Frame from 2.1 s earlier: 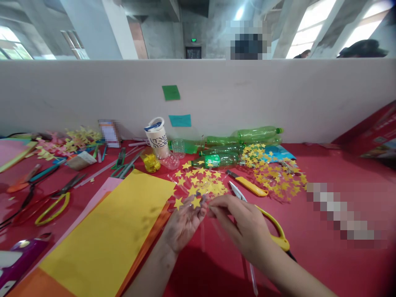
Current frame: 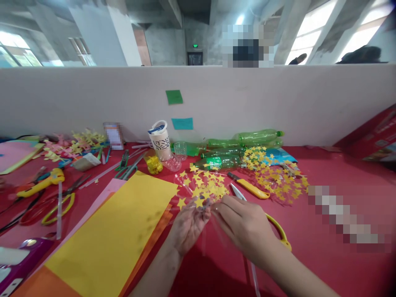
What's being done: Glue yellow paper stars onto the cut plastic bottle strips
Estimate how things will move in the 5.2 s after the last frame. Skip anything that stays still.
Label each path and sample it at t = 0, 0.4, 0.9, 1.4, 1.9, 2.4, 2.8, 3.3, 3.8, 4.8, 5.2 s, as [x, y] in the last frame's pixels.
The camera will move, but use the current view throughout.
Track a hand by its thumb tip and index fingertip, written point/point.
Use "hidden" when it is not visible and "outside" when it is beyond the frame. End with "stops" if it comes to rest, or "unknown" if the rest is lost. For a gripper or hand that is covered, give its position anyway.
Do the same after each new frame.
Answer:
right hand: [218, 211]/[216, 219] [215, 213]/[210, 212] [214, 215]/[209, 218] [215, 213]/[209, 209] [237, 191]/[233, 194] [232, 203]/[225, 201] [222, 209]/[216, 201] [218, 208]/[212, 201] [218, 208]/[212, 209] [230, 206]/[223, 201] [221, 214]/[213, 203]

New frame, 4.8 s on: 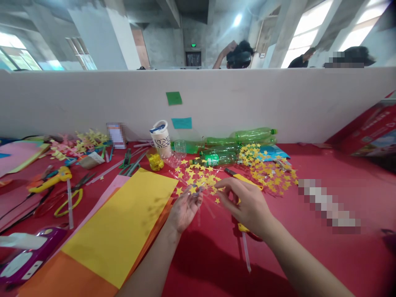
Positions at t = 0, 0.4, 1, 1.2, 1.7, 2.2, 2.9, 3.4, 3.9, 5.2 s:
clear cut bottle with star-tipped strips: [197, 181] [198, 181] [199, 181] [199, 180] [197, 186] [196, 192] [200, 190] stops
yellow hot glue gun: [243, 226] [243, 226] [243, 226] [243, 226] [243, 226] [243, 226] [243, 226] [243, 226] [243, 226] [250, 200]
left hand: [192, 190]/[194, 185] [194, 191]/[195, 189] [195, 191]/[195, 189] [194, 188]/[199, 186] [190, 199]/[192, 193] [171, 191]/[178, 195] [172, 193]/[172, 194] [172, 198]/[176, 196] [201, 218]/[207, 219] [224, 212]/[224, 216]
right hand: [224, 193]/[218, 189] [217, 200]/[210, 192] [216, 200]/[211, 193] [235, 179]/[233, 179] [206, 183]/[205, 181] [204, 187]/[204, 182] [222, 190]/[221, 185] [223, 188]/[221, 181] [218, 186]/[218, 181] [257, 215]/[254, 207]

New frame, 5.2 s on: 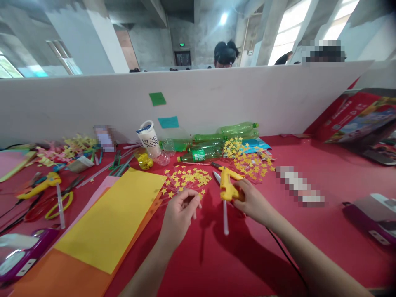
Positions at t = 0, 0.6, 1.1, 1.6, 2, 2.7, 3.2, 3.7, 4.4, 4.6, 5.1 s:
yellow hot glue gun: [228, 187] [213, 188] [212, 182] [215, 181] [214, 189] [213, 188] [213, 188] [213, 188] [214, 189] [213, 191] [221, 203]
small yellow paper star: hidden [202, 193] [201, 193] [196, 190] [179, 179] [179, 178] [179, 178] [180, 178] [180, 179] [183, 179] [188, 188]
left hand: [199, 197]/[200, 201] [203, 199]/[204, 204] [201, 195]/[201, 201] [195, 192]/[194, 197] [177, 182]/[179, 183] [178, 182]/[180, 181] [178, 182]/[181, 181] [178, 182]/[181, 182] [178, 182]/[181, 180] [180, 184]/[184, 181] [186, 188]/[188, 193]
right hand: [234, 199]/[232, 193] [207, 200]/[211, 201] [206, 194]/[206, 193] [208, 188]/[205, 191] [205, 200]/[203, 194] [204, 196]/[202, 200] [205, 196]/[209, 204] [205, 197]/[211, 205] [206, 199]/[206, 201] [205, 197]/[210, 201] [236, 211]/[226, 206]

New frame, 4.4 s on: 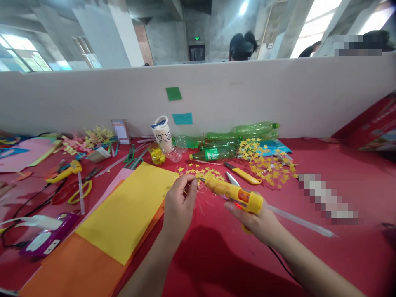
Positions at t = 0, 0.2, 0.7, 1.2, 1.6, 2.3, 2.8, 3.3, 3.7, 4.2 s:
yellow hot glue gun: [235, 195] [234, 196] [236, 208] [234, 210] stops
small yellow paper star: [197, 179] [200, 180] [205, 190] [214, 196] [211, 194] [207, 192] [208, 193] [206, 197] stops
left hand: [195, 182]/[197, 180] [197, 185]/[201, 182] [204, 189]/[205, 195] [211, 198]/[211, 207] [196, 198]/[197, 200] [203, 193]/[204, 190] [201, 195]/[204, 194] [201, 197]/[205, 196] stops
right hand: [225, 204]/[225, 206] [224, 202]/[229, 206] [253, 218]/[242, 211] [222, 202]/[215, 201] [224, 191]/[223, 195] [209, 192]/[212, 195] [210, 193]/[213, 195] [209, 197]/[211, 199] stops

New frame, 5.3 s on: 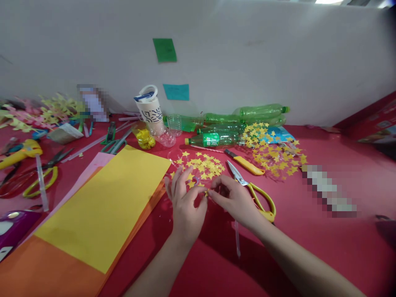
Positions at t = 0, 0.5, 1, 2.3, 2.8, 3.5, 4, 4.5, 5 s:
clear cut bottle with star-tipped strips: [199, 173] [199, 173] [199, 173] [199, 173] [199, 173] [195, 174] [197, 167] [196, 164] [203, 161]
left hand: [201, 191]/[206, 192] [201, 191]/[205, 192] [202, 188]/[201, 182] [171, 185]/[164, 178] [165, 182]/[161, 174] [177, 186]/[169, 175] [161, 182]/[163, 176] [205, 186]/[198, 174] [204, 181]/[199, 175]
right hand: [211, 191]/[213, 192] [208, 191]/[212, 192] [213, 188]/[213, 188] [227, 188]/[226, 190] [229, 185]/[225, 185] [207, 180]/[203, 177] [215, 170]/[211, 172] [219, 174]/[217, 181] [235, 175]/[229, 172]

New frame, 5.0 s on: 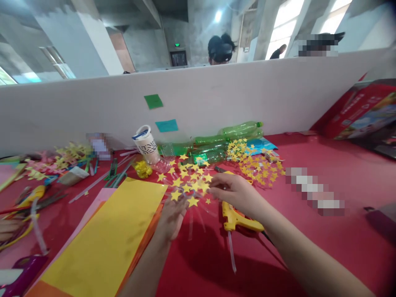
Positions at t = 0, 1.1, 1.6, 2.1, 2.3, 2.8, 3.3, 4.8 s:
right hand: [212, 190]/[207, 188] [221, 184]/[219, 189] [220, 200]/[212, 201] [202, 210]/[197, 214] [205, 208]/[199, 212] [204, 211]/[196, 216] [203, 207]/[194, 207] [208, 206]/[201, 201]

